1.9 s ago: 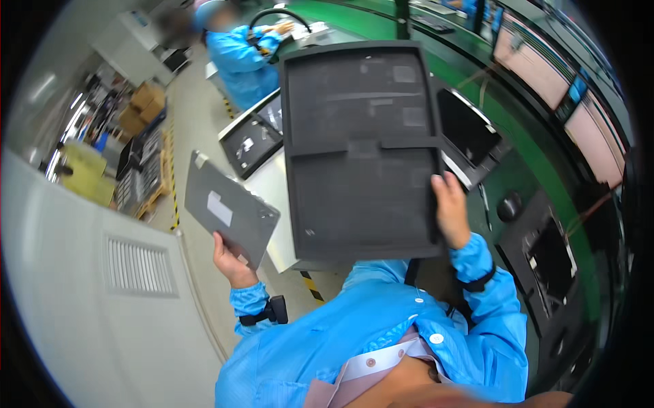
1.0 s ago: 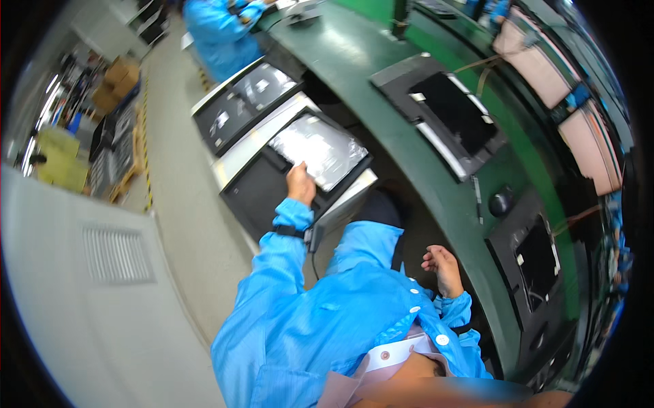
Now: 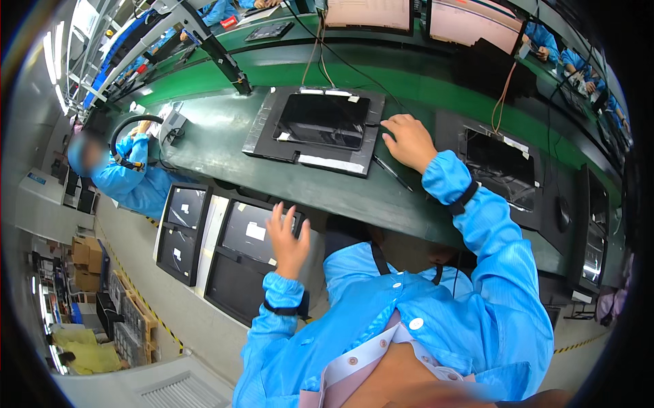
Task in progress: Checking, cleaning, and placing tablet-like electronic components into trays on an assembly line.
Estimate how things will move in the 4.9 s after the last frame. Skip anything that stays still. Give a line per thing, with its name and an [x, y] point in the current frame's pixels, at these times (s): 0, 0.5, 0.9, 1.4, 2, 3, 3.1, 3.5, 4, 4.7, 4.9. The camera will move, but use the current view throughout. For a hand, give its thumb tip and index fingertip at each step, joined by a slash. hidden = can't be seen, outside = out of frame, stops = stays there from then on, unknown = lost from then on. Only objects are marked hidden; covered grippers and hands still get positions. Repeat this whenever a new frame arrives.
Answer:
black foam tray: [248, 259] [248, 259] [248, 259] [248, 259] [248, 259] [248, 259] [248, 259] [231, 258] [198, 246] [210, 247] [210, 247]
film-wrapped gray tablet: [255, 231] [255, 231] [255, 231] [255, 231] [255, 231] [255, 231] [255, 231] [255, 231] [210, 227] stops
film-wrapped gray tablet: [323, 120] [320, 120] [255, 146] [269, 226] [306, 222] [231, 294] [208, 292] [208, 292] [200, 267] stops
black foam tray: hidden hidden hidden hidden hidden hidden hidden hidden [538, 309] [505, 343] [532, 353]
black pen: [392, 173] [392, 173] [392, 173] [396, 168] [385, 241] [392, 185] stops
black cable with dark plug: [375, 124] [366, 118] [371, 129] [379, 145] stops
left hand: [305, 224]/[292, 207] [329, 154]/[319, 118] [289, 171]/[282, 161] [281, 231]/[278, 217] [330, 226]/[330, 212] [230, 295]/[214, 301] [268, 279]/[236, 275] [272, 270]/[251, 261] [223, 259]/[208, 253] [382, 205]/[385, 199] [425, 236]/[430, 220]
right hand: [386, 136]/[384, 125] [364, 122]/[371, 117] [400, 158]/[403, 140] [409, 175]/[412, 171] [364, 235]/[360, 229] [381, 229]/[386, 213] [384, 236]/[388, 221] [389, 246]/[391, 230] [397, 258]/[401, 244] [489, 375]/[483, 381] [508, 386]/[509, 384]

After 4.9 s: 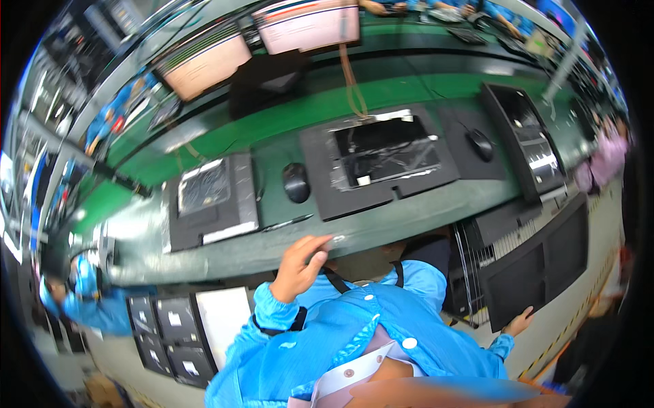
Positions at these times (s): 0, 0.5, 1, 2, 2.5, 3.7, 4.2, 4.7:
film-wrapped gray tablet: [516, 110] [516, 110] [516, 110] [516, 110] [513, 103] [234, 295] [223, 281] [216, 269]
black foam tray: [538, 265] [216, 264] [231, 348] [232, 354] stops
black cable with dark plug: [256, 197] [256, 197] [256, 197] [256, 197] [256, 197] [256, 197] [256, 197] [233, 254]
left hand: [328, 255]/[329, 237] [221, 329]/[210, 309] [273, 356]/[273, 344] [233, 295]/[243, 298] [346, 278]/[342, 277] [240, 313]/[242, 298] [225, 295]/[228, 281] [216, 283]/[218, 272]
right hand: [534, 306]/[535, 303] [290, 233]/[274, 198] [317, 281]/[307, 270] [527, 140]/[532, 139] [519, 104]/[518, 106] [286, 191]/[288, 167] [273, 196]/[264, 183] [246, 258]/[241, 247]

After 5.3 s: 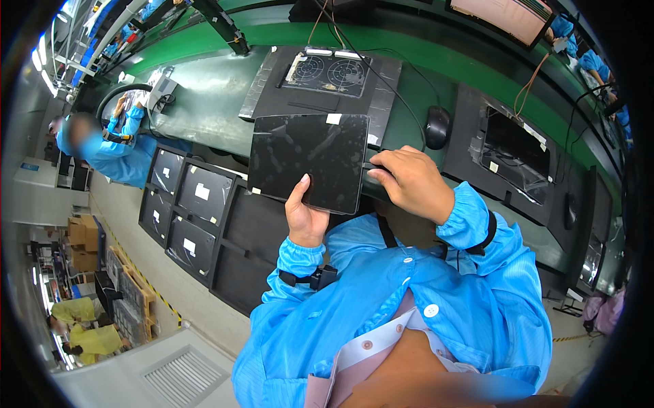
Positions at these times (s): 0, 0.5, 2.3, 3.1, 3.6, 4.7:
film-wrapped gray tablet: [517, 154] [517, 154] [523, 161] [310, 193] [327, 169] [260, 221]
film-wrapped gray tablet: [308, 161] [331, 88] stops
black pen: [406, 159] [406, 159] [406, 159] [404, 154] [385, 220] [413, 153]
black cable with dark plug: [371, 165] [409, 95] stops
black cable with silver plug: hidden hidden [562, 184] hidden hidden [495, 164]
left hand: [302, 176]/[313, 163] [333, 92]/[341, 87] [510, 177]/[531, 163] [297, 205]/[300, 189] [325, 192]/[326, 178] [236, 231]/[216, 233]
right hand: [374, 174]/[377, 164] [373, 125]/[369, 105] [557, 189]/[560, 180] [421, 166]/[428, 161] [355, 209]/[354, 201] [508, 191]/[521, 174]

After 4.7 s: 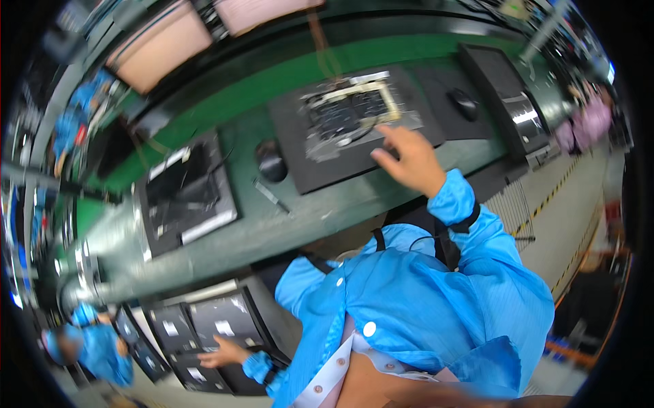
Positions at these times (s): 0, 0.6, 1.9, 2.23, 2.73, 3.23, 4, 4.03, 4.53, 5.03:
film-wrapped gray tablet: [526, 122] [526, 122] [536, 121] [546, 120] [320, 219] [295, 261] [314, 255] [314, 252] [364, 152] [372, 116]
black cable with silver plug: [347, 140] [347, 140] [347, 140] [347, 140] [359, 144] [309, 221] [335, 221] [336, 215] [418, 106] [424, 101]
left hand: [213, 338]/[201, 349] [313, 210]/[313, 211] [299, 206]/[299, 209] [347, 214]/[341, 195] [306, 235]/[305, 221] [278, 281]/[277, 269] [299, 269]/[294, 265] [298, 267]/[294, 262] [311, 139]/[293, 148] [355, 163]/[324, 121]
right hand: [380, 154]/[381, 129] [454, 114]/[459, 97] [517, 90]/[525, 99] [577, 78]/[566, 78] [363, 137]/[362, 125] [325, 217]/[309, 214] [349, 218]/[345, 210] [349, 214]/[348, 204] [417, 131]/[404, 124] [422, 108]/[411, 108]

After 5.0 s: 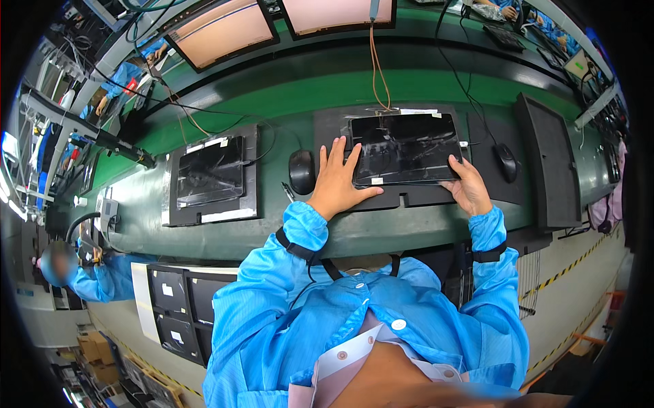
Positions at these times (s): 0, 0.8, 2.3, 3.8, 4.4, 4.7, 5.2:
left hand: [378, 192]/[357, 144] [367, 186]/[351, 149] [235, 274]/[230, 270] [242, 305]/[220, 301] [293, 228]/[289, 226] [274, 220]/[276, 232] [283, 219]/[280, 232]
right hand: [456, 153]/[446, 149] [502, 172]/[512, 161] [390, 272]/[391, 256] [321, 244]/[322, 241] stops

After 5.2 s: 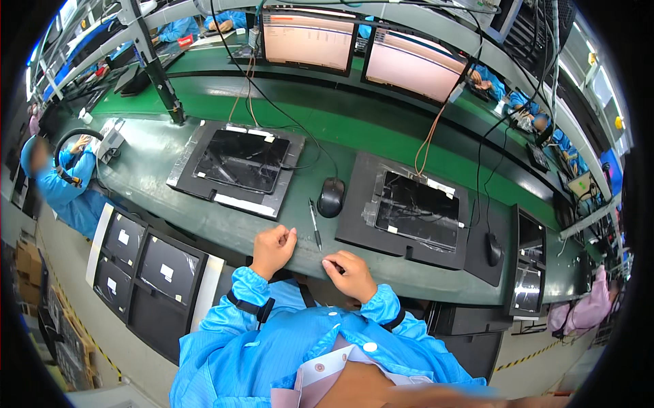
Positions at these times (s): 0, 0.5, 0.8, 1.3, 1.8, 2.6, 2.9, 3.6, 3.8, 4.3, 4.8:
film-wrapped gray tablet: [242, 160] [242, 160] [242, 160] [242, 160] [242, 160] [242, 160] [242, 160] [242, 160] [244, 158] [246, 156] [220, 235]
black cable with dark plug: [288, 168] [288, 168] [288, 168] [288, 168] [288, 168] [288, 168] [288, 168] [288, 168] [292, 167] [287, 158] [332, 190]
left hand: [294, 230]/[286, 240] [293, 232]/[286, 241] [296, 231]/[287, 239] [297, 231]/[288, 240] [296, 231]/[287, 240] [302, 231]/[295, 238] [300, 232]/[292, 239] [270, 219]/[267, 215] [255, 197]/[244, 166] [231, 179]/[240, 154] [201, 251]/[203, 235]

